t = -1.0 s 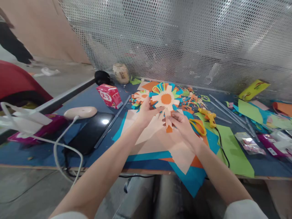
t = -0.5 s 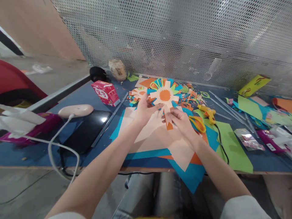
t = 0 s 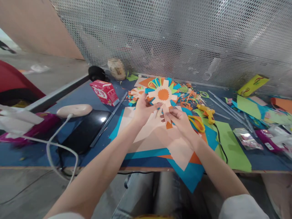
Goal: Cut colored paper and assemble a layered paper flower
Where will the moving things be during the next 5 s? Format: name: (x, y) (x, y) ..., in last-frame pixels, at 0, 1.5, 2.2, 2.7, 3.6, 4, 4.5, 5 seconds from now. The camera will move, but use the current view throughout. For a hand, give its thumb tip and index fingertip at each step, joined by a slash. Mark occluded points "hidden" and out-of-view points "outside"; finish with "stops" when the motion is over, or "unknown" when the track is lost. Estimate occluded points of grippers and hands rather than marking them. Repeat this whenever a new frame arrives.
layered paper flower with peach tails: (163, 95) (161, 93) (162, 93) (157, 90) (152, 87) (164, 96) (166, 98) (164, 113)
orange paper strip: (169, 123) (168, 121) (168, 121) (166, 116) (165, 116) (171, 125) (171, 126) (184, 121)
left hand: (163, 105)/(157, 93) (162, 103)/(154, 94) (161, 103)/(154, 95) (158, 100)/(149, 91) (156, 98)/(147, 89) (164, 104)/(156, 98) (164, 106)/(156, 99) (163, 112)/(157, 101)
right hand: (166, 113)/(164, 114) (166, 114)/(163, 113) (167, 115)/(163, 114) (171, 114)/(168, 112) (188, 119)/(193, 119) (188, 107)/(187, 108) (171, 118)/(169, 118) (178, 111)/(177, 111)

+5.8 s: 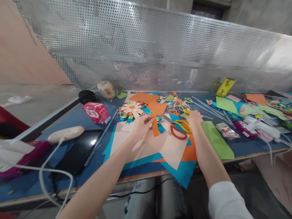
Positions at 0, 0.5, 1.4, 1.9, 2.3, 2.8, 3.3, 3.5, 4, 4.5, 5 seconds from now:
orange paper strip: (155, 125) (154, 126) (151, 124) (159, 138) stops
yellow hot glue gun: (190, 113) (193, 101) (178, 102) (175, 107) (179, 105) (184, 102) (204, 97) stops
left hand: (155, 120)/(152, 123) (154, 118)/(153, 122) (151, 117)/(152, 121) (160, 111)/(162, 92) (167, 105)/(169, 104) (177, 105)/(177, 107) unknown
right hand: (187, 115)/(195, 112) (190, 105)/(203, 97) (177, 108)/(191, 93) (173, 114)/(177, 100) (177, 111)/(179, 100) (181, 106)/(183, 100) (199, 100)/(205, 99) (197, 100)/(204, 99) stops

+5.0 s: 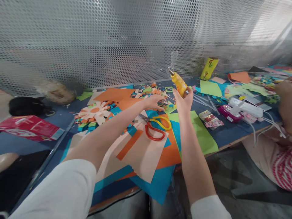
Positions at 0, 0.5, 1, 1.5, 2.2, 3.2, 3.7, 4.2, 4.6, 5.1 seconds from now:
yellow hot glue gun: (179, 84) (179, 84) (179, 84) (179, 83) (180, 84) (180, 84) (179, 89) (178, 104) (178, 106) (176, 110)
right hand: (173, 88)/(186, 86) (174, 88)/(186, 86) (174, 89)/(185, 86) (174, 89)/(185, 85) (175, 88)/(187, 86) (174, 89)/(186, 86) (176, 95)/(190, 89) (177, 109)/(184, 102) (177, 110)/(184, 103) (148, 117)/(145, 111)

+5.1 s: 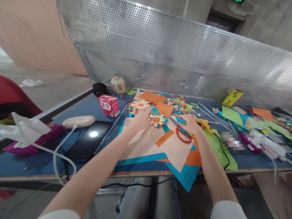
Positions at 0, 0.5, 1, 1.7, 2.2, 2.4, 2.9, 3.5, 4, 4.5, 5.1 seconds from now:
orange paper strip: (164, 138) (164, 138) (167, 134) (166, 128) (165, 128) (165, 128) (165, 126) (164, 126) (162, 124) stops
yellow hot glue gun: (203, 124) (199, 122) (202, 120) (182, 110) (176, 112) (176, 112) (176, 112) (178, 111) (175, 112) (173, 113) (176, 111)
left hand: (153, 117)/(153, 108) (156, 118)/(155, 114) (168, 136)/(170, 129) (165, 120)/(162, 120) (163, 120)/(162, 120) (164, 120)/(162, 120) (164, 120)/(162, 120) (164, 119)/(161, 120) (162, 119)/(156, 113) stops
right hand: (179, 123)/(177, 117) (191, 117)/(198, 115) (201, 123)/(211, 121) (182, 115)/(188, 111) (180, 117)/(182, 114) (179, 117)/(181, 113) (181, 117)/(182, 112) (184, 116)/(185, 111) (181, 117)/(181, 112) (180, 119)/(179, 112) (184, 116)/(183, 112)

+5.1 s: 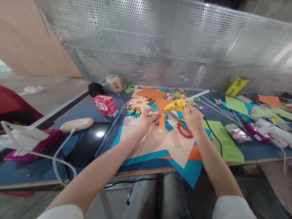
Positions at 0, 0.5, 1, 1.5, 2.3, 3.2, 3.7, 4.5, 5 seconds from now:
layered paper flower with peach tails: (154, 113) (154, 113) (154, 113) (154, 113) (158, 118) (163, 115) (162, 109) (157, 105) (157, 103)
orange paper strip: (162, 119) (162, 121) (165, 121) (172, 121) (175, 118) (173, 117) (176, 117) (172, 121) (173, 121)
yellow hot glue gun: (176, 105) (195, 103) (196, 110) (200, 115) stops
left hand: (161, 114)/(154, 108) (162, 115)/(155, 109) (163, 115)/(157, 108) (155, 109)/(151, 102) (154, 118)/(148, 115) (159, 115)/(155, 112) (160, 114)/(154, 110) (156, 108)/(153, 104) (153, 105)/(150, 105)
right hand: (185, 110)/(183, 106) (193, 108)/(200, 107) (186, 110)/(191, 107) (173, 114)/(174, 116) (176, 113)/(177, 114) (175, 113)/(177, 113) (178, 113)/(178, 112) (172, 115)/(172, 117) (171, 115)/(173, 116)

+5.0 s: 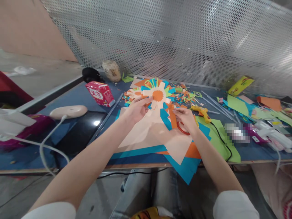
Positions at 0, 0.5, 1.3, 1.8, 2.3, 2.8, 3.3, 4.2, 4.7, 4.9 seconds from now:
layered paper flower with peach tails: (158, 96) (160, 95) (165, 99) stops
orange paper strip: (173, 117) (169, 120) (169, 127) (169, 127) (169, 128) (169, 128) stops
left hand: (153, 98)/(150, 97) (155, 101)/(152, 99) (159, 104)/(157, 103) stops

